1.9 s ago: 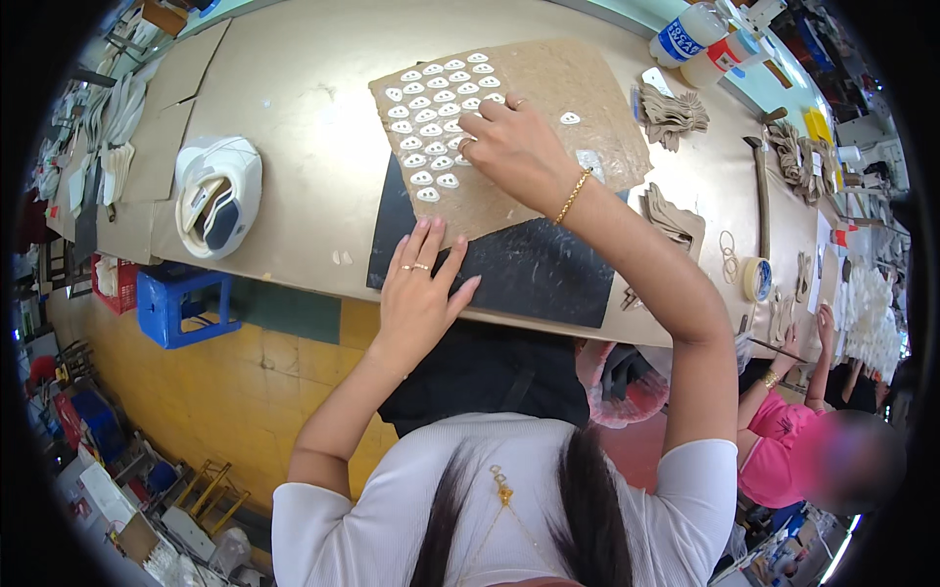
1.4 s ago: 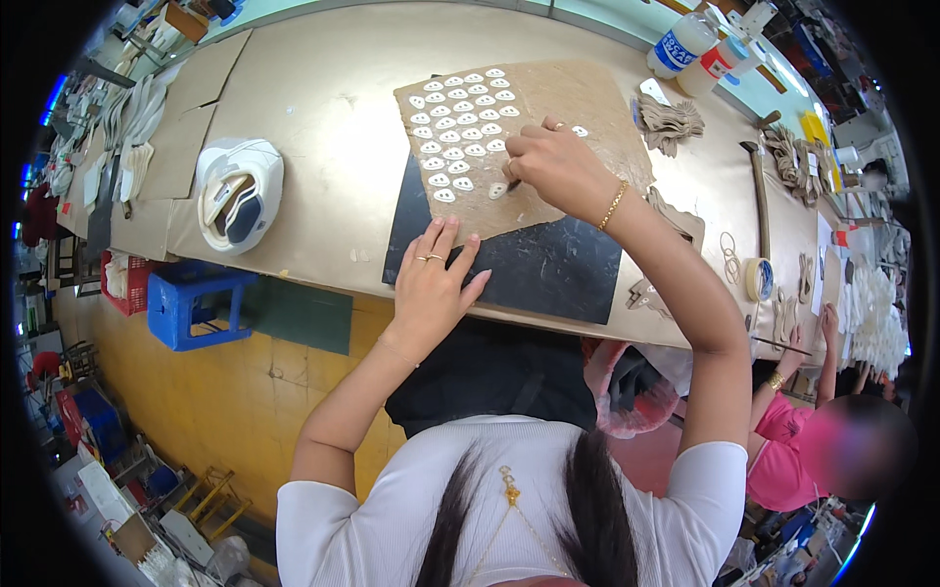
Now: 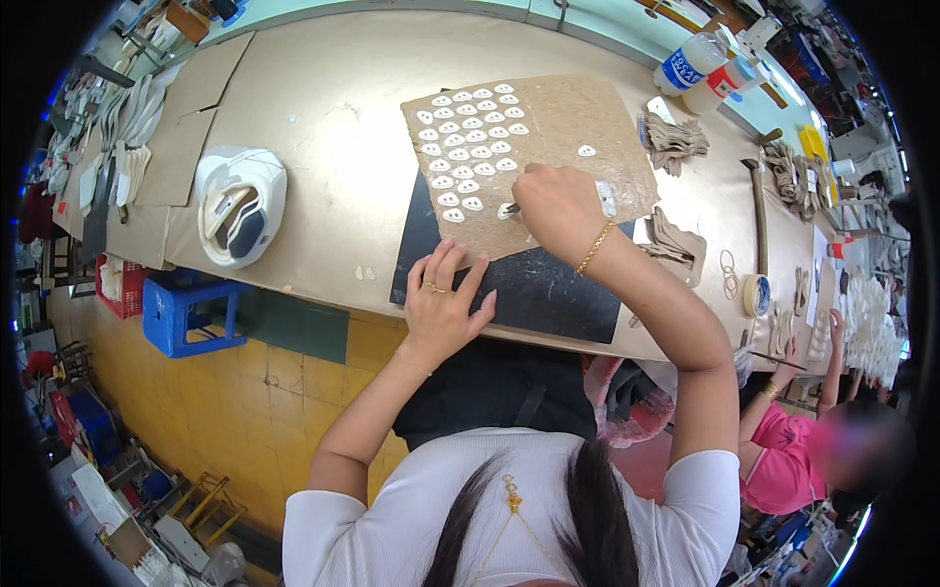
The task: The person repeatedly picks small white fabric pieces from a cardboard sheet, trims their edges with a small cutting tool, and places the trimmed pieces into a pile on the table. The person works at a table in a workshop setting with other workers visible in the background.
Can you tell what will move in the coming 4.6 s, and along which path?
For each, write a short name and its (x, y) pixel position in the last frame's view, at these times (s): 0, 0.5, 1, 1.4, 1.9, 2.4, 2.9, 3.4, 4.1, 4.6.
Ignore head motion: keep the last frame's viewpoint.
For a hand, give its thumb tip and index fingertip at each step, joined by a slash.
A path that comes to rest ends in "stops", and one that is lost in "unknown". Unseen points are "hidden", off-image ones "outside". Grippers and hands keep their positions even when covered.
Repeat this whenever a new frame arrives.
small thread snips: (513, 208) (522, 199) (547, 220) (588, 297) (580, 297) (666, 270) (685, 268) (598, 294) (591, 298) (591, 298)
small white oval patch: (505, 211) (506, 210) (523, 232) (583, 294) stops
tan U-shaped fabric piece: hidden hidden hidden (679, 270) (679, 270) (679, 270) (682, 265) (607, 297) (596, 301) (595, 301)
left hand: (488, 294)/(483, 258) (486, 290)/(484, 257) (484, 291)/(478, 257) (540, 332)/(554, 303) (549, 325)/(561, 300) (540, 316)/(549, 291) (538, 315)/(553, 296) (532, 327)/(551, 315) (538, 333)/(556, 319) (543, 341)/(569, 311)
right hand: (528, 202)/(529, 202) (531, 208)/(528, 195) (551, 235)/(545, 218) (598, 306)/(601, 307) (583, 311)/(594, 305) (661, 269)/(664, 256) (671, 257)/(675, 249) (579, 292)/(584, 295) (575, 295)/(586, 297) (576, 302)/(589, 292)

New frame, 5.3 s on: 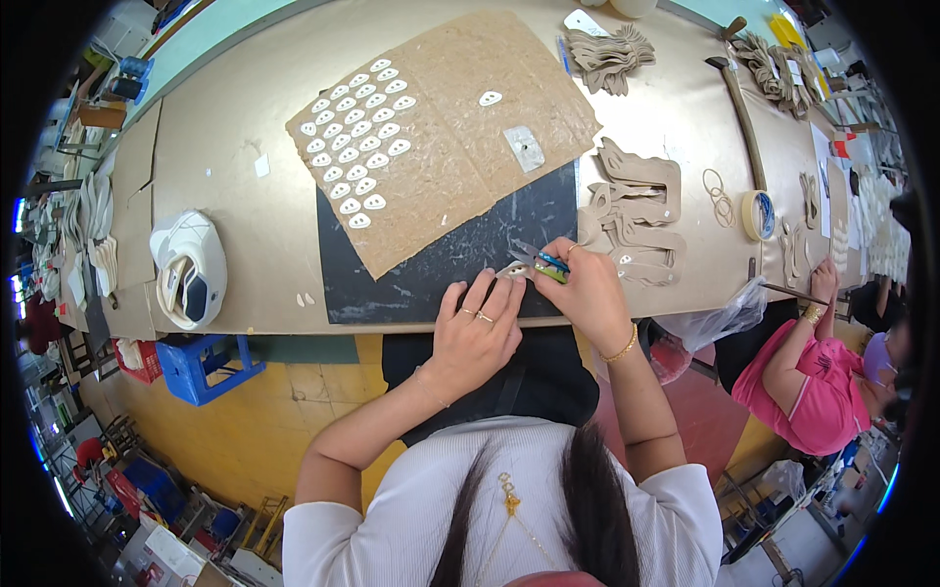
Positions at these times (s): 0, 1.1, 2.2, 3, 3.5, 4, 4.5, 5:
small thread snips: (543, 261) (542, 256) (550, 311) (630, 273) (631, 237) (613, 282) (614, 268) (665, 262)
small white oval patch: (519, 271) (519, 271) hidden hidden (517, 267) (551, 269) (590, 272) (631, 275)
tan U-shaped fabric piece: (530, 274) (533, 270) (540, 269) (567, 257) (572, 249) (589, 244) (581, 247) (636, 262)
left hand: (505, 316)/(519, 280) (506, 319)/(519, 280) (508, 320)/(519, 283) (519, 308)/(534, 271) (497, 317)/(491, 281) (564, 268)/(558, 261) (576, 314)/(576, 300) (495, 274)/(499, 242)
right hand: (532, 269)/(548, 261) (533, 265)/(549, 259) (550, 293)/(541, 287) (615, 255)/(615, 246) (608, 231)/(606, 217) (596, 277)/(585, 274) (587, 271)/(588, 272) (647, 257)/(646, 257)

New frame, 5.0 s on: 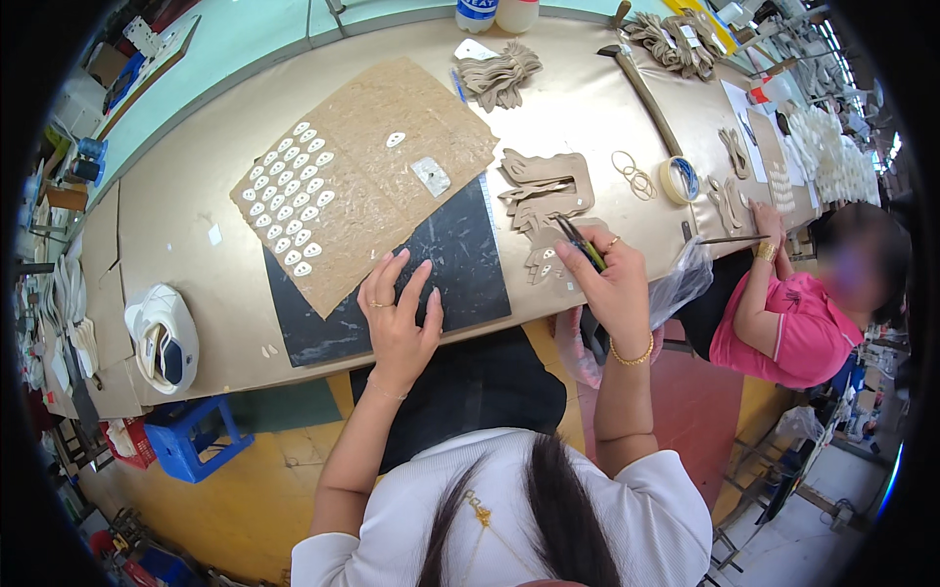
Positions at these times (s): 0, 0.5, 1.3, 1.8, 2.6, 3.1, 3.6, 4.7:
small thread snips: (582, 244) (641, 229) (337, 184) (342, 182) (348, 189) (351, 193) (383, 219) hidden
small white oval patch: (325, 198) (325, 198) (324, 199) (332, 197) (331, 201) (344, 205) (364, 228) (400, 258)
left hand: (431, 296)/(427, 265) (437, 298)/(430, 264) (409, 330)/(365, 292) (435, 312)/(387, 274) (434, 302)/(385, 264) (433, 297)/(384, 261) (405, 297)/(367, 271) (392, 297)/(381, 274)
right hand: (561, 243)/(564, 244) (627, 219)/(632, 221) (347, 171)/(340, 170) (344, 171)/(341, 171) (330, 177)/(331, 179) (349, 181)/(348, 182) (387, 200)/(380, 200) (395, 243)/(398, 242)

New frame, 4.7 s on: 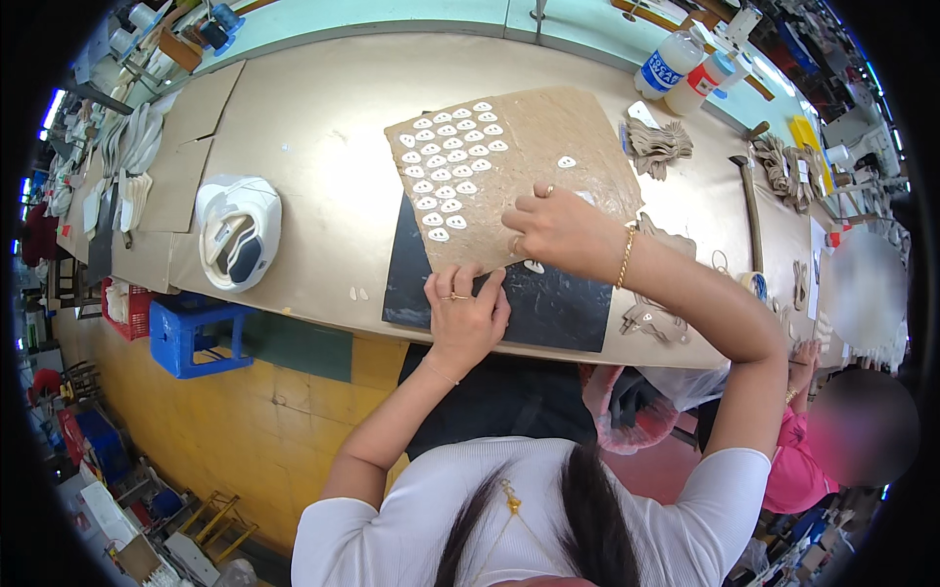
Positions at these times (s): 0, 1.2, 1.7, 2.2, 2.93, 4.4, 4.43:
small thread snips: hidden (669, 276) (695, 267) (568, 278) (557, 280) stops
small white oval patch: (533, 266) (543, 286) stops
tan U-shaped fabric piece: hidden (649, 275) (667, 269) (565, 291) (552, 295) stops
left hand: (498, 294)/(501, 271) (511, 306)/(518, 285) (509, 304)/(519, 287) (519, 323)/(523, 313) (523, 323)/(521, 312) (518, 323)/(534, 296) (519, 324)/(534, 295)
right hand: (530, 250)/(533, 250) (658, 275)/(663, 264) (674, 259)/(676, 254) (549, 283)/(560, 289) (543, 284)/(555, 289) (547, 288)/(560, 277) (547, 286)/(561, 275)

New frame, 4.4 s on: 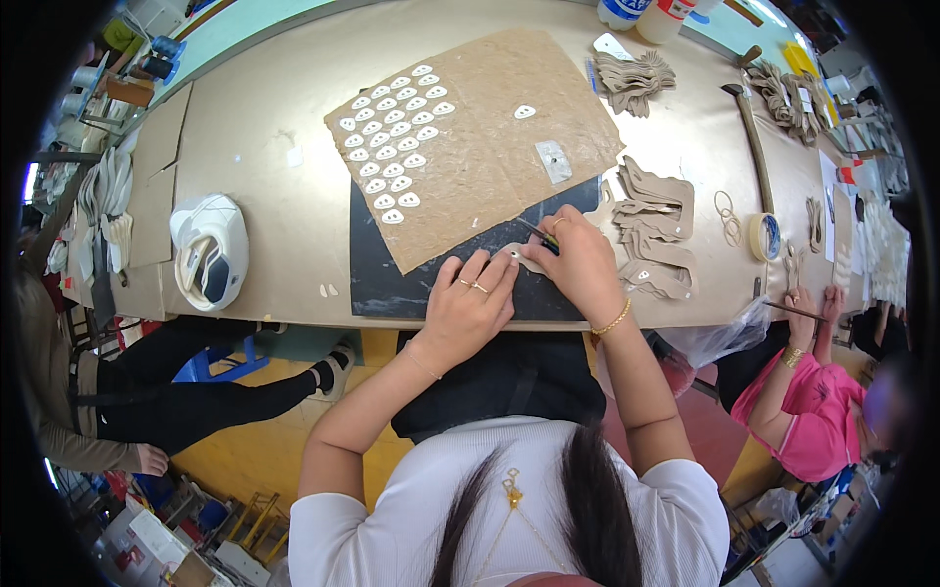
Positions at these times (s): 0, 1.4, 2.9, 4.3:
small thread snips: (540, 235) (614, 238) (753, 256) (729, 270)
tan U-shaped fabric piece: (533, 258) (578, 255) (724, 257) (652, 271)
left hand: (501, 294)/(511, 262) (531, 286)/(531, 246) (534, 296)/(552, 269) (507, 290)/(525, 276)
right hand: (526, 249)/(541, 235) (585, 239)/(604, 231) (729, 236)/(730, 243) (715, 248)/(727, 246)

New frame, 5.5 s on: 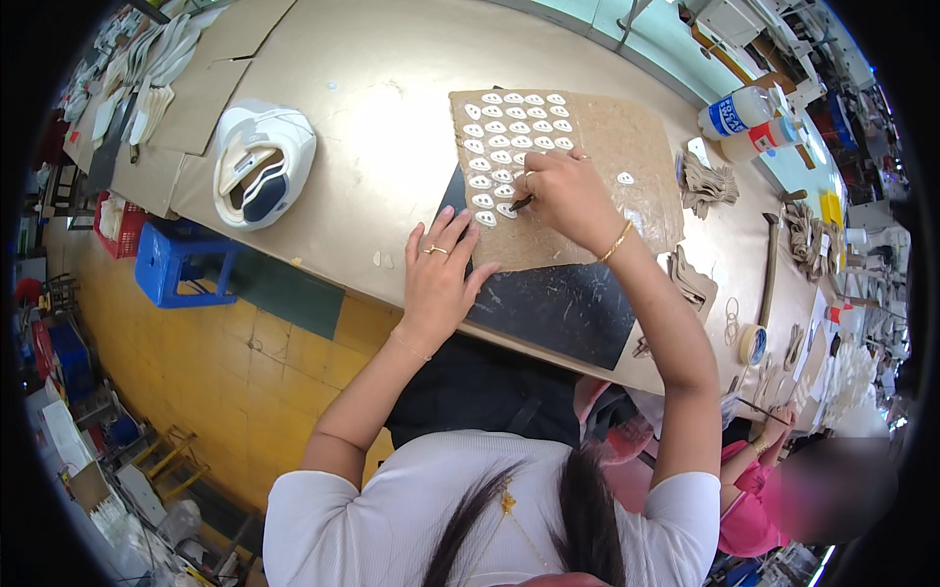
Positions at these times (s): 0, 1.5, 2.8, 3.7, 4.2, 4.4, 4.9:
small thread snips: (520, 203) hidden (695, 297) (694, 292) (628, 308) (607, 316) (600, 313)
small white oval patch: (507, 210) hidden (573, 308) stops
tan U-shaped fabric piece: hidden hidden (675, 295) (676, 289) (614, 307) (585, 319) (580, 318)
left hand: (491, 267)/(475, 230) (498, 280)/(483, 248) (536, 321)/(547, 304) (536, 321)/(557, 312) (531, 323)/(553, 312) (530, 329)/(549, 318) (529, 345)/(554, 328)
right hand: (528, 199)/(526, 198) (562, 302)/(567, 302) (680, 297)/(683, 292) (681, 284)/(681, 275) (610, 301)/(605, 301) (587, 312)/(585, 313) (582, 309)/(583, 316)

